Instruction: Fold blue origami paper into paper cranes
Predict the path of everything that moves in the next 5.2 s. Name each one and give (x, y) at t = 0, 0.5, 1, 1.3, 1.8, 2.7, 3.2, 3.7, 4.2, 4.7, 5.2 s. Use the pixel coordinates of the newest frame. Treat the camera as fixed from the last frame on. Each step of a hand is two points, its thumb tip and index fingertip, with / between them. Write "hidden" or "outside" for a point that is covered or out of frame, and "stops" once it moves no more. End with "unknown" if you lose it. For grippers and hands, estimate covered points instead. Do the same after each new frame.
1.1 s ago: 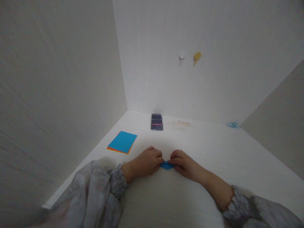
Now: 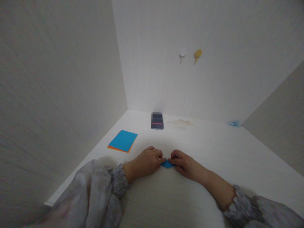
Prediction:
right hand: (177, 166)/(169, 166) (177, 165)/(168, 164) (176, 165)/(168, 165) (177, 165)/(167, 162) (177, 164)/(169, 161) (178, 164)/(170, 164) (176, 163)/(168, 164) (180, 162)/(173, 161) (175, 161)/(167, 161) stops

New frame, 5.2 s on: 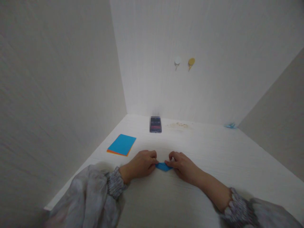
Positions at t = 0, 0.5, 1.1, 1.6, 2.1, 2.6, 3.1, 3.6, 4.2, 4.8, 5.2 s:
left hand: (155, 165)/(159, 165) (157, 166)/(162, 167) (163, 168)/(162, 167) (163, 168)/(167, 167) stops
right hand: (173, 165)/(164, 164) (175, 166)/(164, 164) (169, 172)/(166, 173) (169, 170)/(167, 173) (168, 167)/(166, 171) (169, 171)/(166, 171) (169, 166)/(168, 169) (169, 166)/(169, 169) (170, 167)/(171, 169) (172, 167)/(170, 168) (171, 168)/(172, 170)

